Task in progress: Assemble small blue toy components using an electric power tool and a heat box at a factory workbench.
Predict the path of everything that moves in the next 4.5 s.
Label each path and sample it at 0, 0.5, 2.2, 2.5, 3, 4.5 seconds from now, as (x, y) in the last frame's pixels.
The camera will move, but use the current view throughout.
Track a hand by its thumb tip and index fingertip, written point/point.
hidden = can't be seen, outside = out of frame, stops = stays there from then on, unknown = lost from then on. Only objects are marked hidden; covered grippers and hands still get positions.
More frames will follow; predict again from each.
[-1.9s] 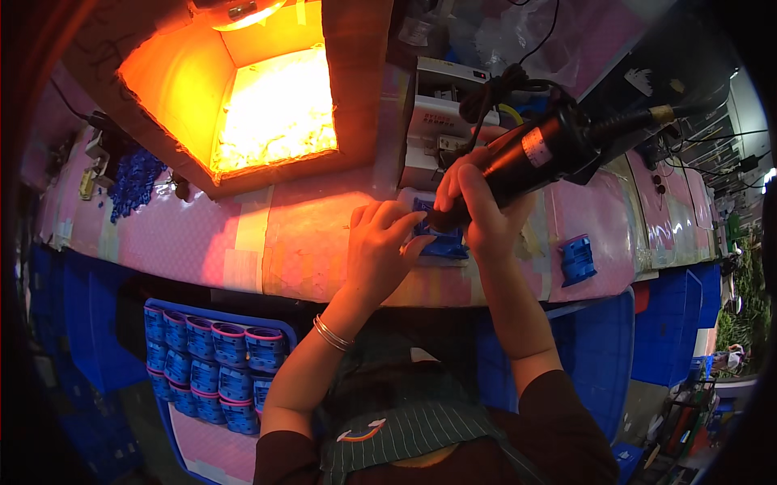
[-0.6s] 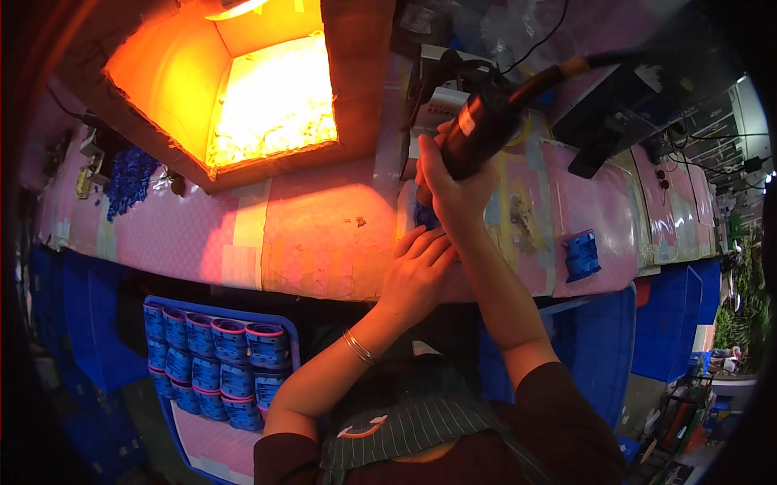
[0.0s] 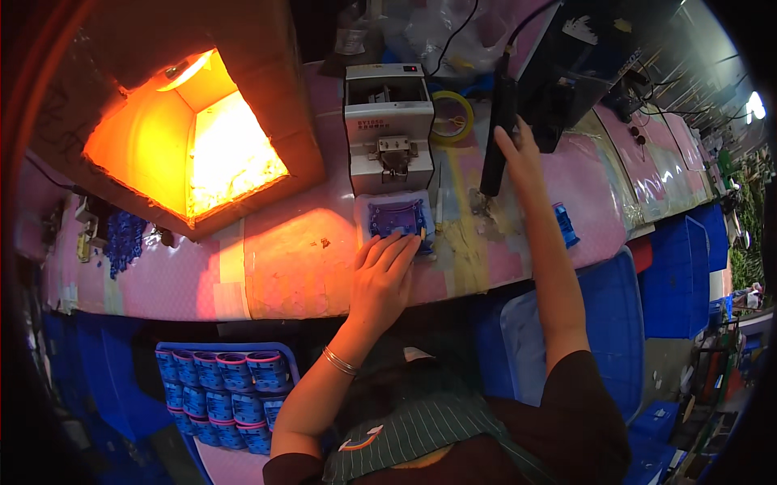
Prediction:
blue toy half-shell with purple interior: (397, 223) (393, 224) (406, 230) (313, 334) (312, 458) hidden
blue toy half-shell with pink rim: (565, 226) (549, 238) (410, 214) (311, 327) (307, 457) hidden
left hand: (407, 264)/(415, 238) (403, 266)/(410, 241) (413, 248)/(360, 203) (300, 352)/(281, 317) (308, 470)/(290, 460) (234, 132)/(231, 130)
right hand: (498, 128)/(505, 120) (543, 269)/(552, 201) (402, 256)/(425, 190) (344, 354)/(323, 298) (372, 304)/(358, 263) (553, 338)/(568, 341)

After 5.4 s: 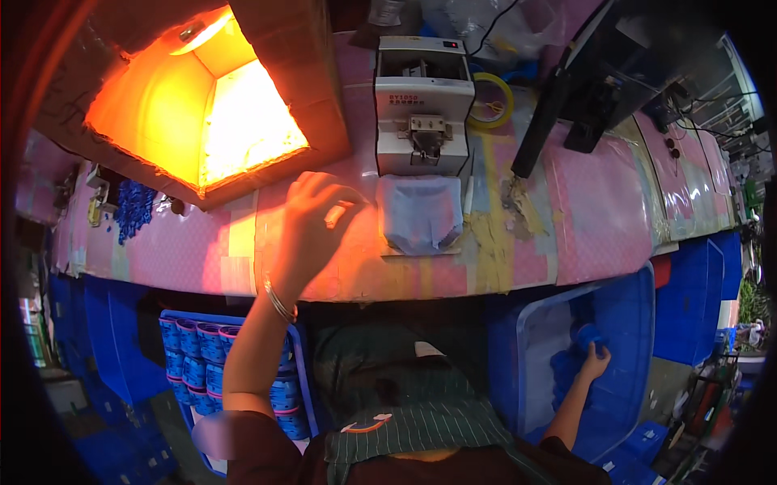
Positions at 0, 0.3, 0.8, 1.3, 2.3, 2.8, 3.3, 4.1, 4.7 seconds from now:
black electric screwdriver: (540, 124) (540, 124) (540, 124) (540, 124) (540, 124) (540, 124) (540, 124) (478, 66) (460, 108)
blue toy half-shell with purple interior: (589, 339) (635, 317) (520, 230) (429, 255) (416, 338) (433, 227) (424, 214) stops
blue toy half-shell with pink rim and base: (591, 336) (637, 312) (527, 219) (432, 238) (442, 338) (563, 220) (571, 222) stops
small yellow plastic parts: (334, 216) hidden hidden hidden (407, 206) hidden hidden hidden hidden
left hand: (358, 202)/(351, 199) (413, 209)/(409, 205) (455, 274)/(438, 195) (442, 301)/(401, 240) (406, 361)/(411, 286) (433, 268)/(415, 187) (436, 264)/(442, 223) (439, 250)/(444, 220) (440, 249)/(445, 217)
right hand: (590, 343)/(603, 347) (628, 331)/(642, 333) (523, 274)/(560, 257) (459, 282)/(475, 245) (454, 363)/(451, 286) (553, 233)/(567, 191) (535, 141)/(569, 121) (428, 64)/(458, 49) (408, 121)/(434, 95)

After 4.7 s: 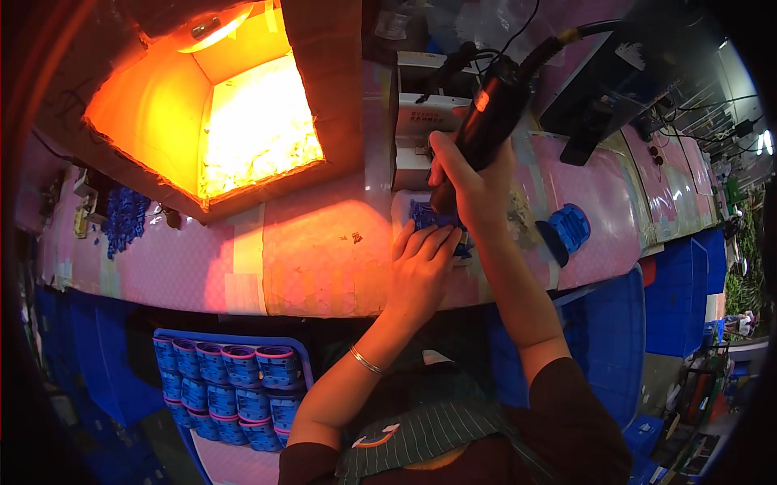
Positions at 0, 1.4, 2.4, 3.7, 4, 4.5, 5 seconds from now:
black electric screwdriver: (486, 127) (491, 80) (441, 142) (539, 147) stops
blue toy half-shell with purple interior: (435, 221) (439, 221) (415, 223) (433, 222) (434, 225) (434, 233) (436, 232)
blue toy half-shell with pink rim and base: (566, 230) (566, 230) (566, 230) (563, 229) (498, 226) (439, 224) (440, 223)
left hand: (450, 260)/(456, 229) (451, 260)/(456, 229) (448, 260)/(451, 241) (442, 259)/(451, 230) (412, 251)/(418, 234) (411, 231)/(395, 202) (437, 235)/(400, 196)
right hand: (436, 137)/(457, 113) (446, 84)/(470, 69) (390, 162)/(416, 131) (546, 236)/(579, 208) (490, 257)/(510, 190) (441, 256)/(429, 192) (437, 257)/(430, 195)

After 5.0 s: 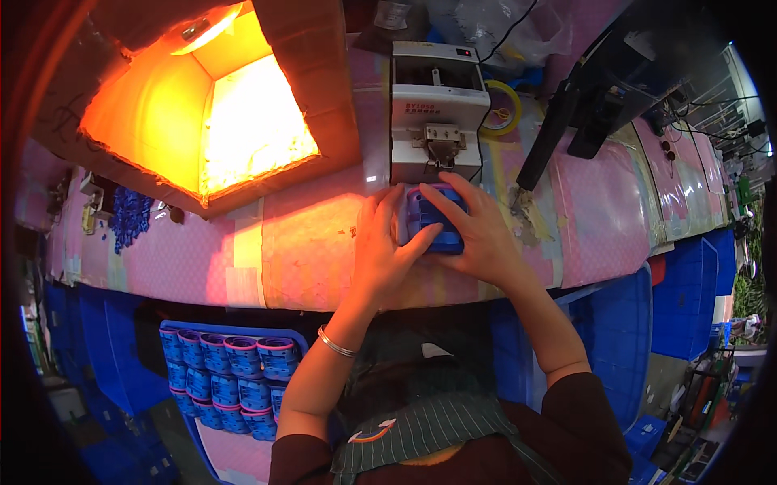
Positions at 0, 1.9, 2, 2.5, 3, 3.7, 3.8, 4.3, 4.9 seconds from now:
blue toy half-shell with purple interior: (433, 227) (203, 450) (215, 451) (199, 431) hidden hidden hidden (195, 432) (195, 432)
blue toy half-shell with pink rim and base: (436, 218) (195, 449) (209, 449) (194, 430) hidden hidden hidden (193, 429) (193, 429)
left hand: (434, 230)/(398, 190) (198, 454)/(196, 446) (204, 454)/(208, 447) (193, 427)/(198, 424) (194, 425)/(186, 428) (157, 348)/(143, 344) (167, 335)/(156, 327) (226, 164)/(226, 154) (262, 111)/(264, 108)
right hand: (435, 252)/(426, 189) (430, 325)/(415, 296) (438, 317)/(421, 292) (461, 293)/(448, 280) (623, 274)/(621, 273) (578, 275)/(578, 269) (580, 264)/(575, 258) (575, 264)/(573, 268) (636, 301)/(650, 306)

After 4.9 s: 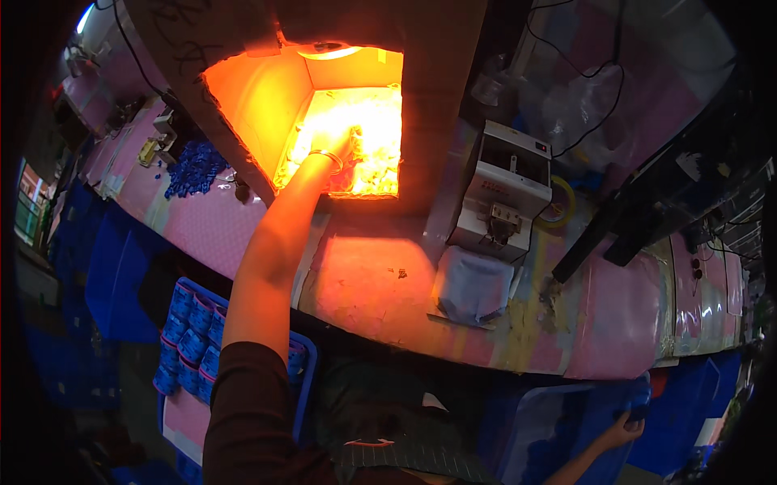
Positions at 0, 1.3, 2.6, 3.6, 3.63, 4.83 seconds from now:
black electric screwdriver: (585, 240) (585, 240) (585, 240) (585, 240) (585, 240) (597, 213)
blue toy half-shell with purple interior: (636, 399) (569, 319) (568, 318) (458, 303) (467, 303) (480, 286)
blue toy half-shell with pink rim: (640, 394) (576, 317) (577, 318) (587, 335) (585, 327) (583, 334)
left hand: (353, 134)/(356, 132) (358, 140)/(359, 139) (465, 285)/(471, 277) (445, 329)/(448, 253) (456, 334)/(464, 259) (477, 321)/(489, 297)
right hand: (629, 410)/(640, 417) (559, 326)/(581, 309) (553, 323)/(595, 294) (586, 323)/(612, 306) (579, 319)/(609, 301) (579, 186)/(591, 173)

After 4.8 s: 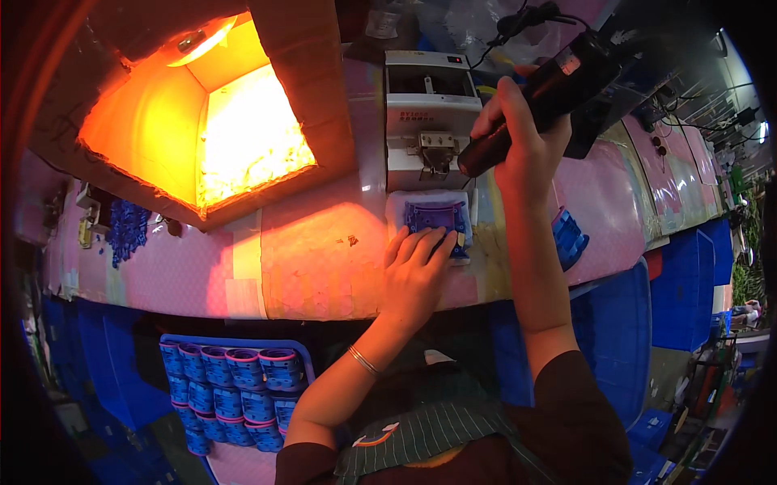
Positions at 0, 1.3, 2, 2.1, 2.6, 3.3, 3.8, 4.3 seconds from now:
black electric screwdriver: (534, 107) (455, 106) (455, 114) (463, 110) (468, 122) (473, 146) (473, 160) (496, 91)
blue toy half-shell with purple interior: (436, 224) (431, 222) (428, 223) (428, 222) (429, 222) (422, 222) (417, 219) (435, 223)
right hand: (504, 83)/(514, 67) (405, 112)/(419, 94) (398, 130)/(414, 111) (403, 129)/(417, 108) (418, 134)/(433, 118) (421, 162)/(436, 141) (422, 174)/(438, 152) (450, 83)/(468, 76)

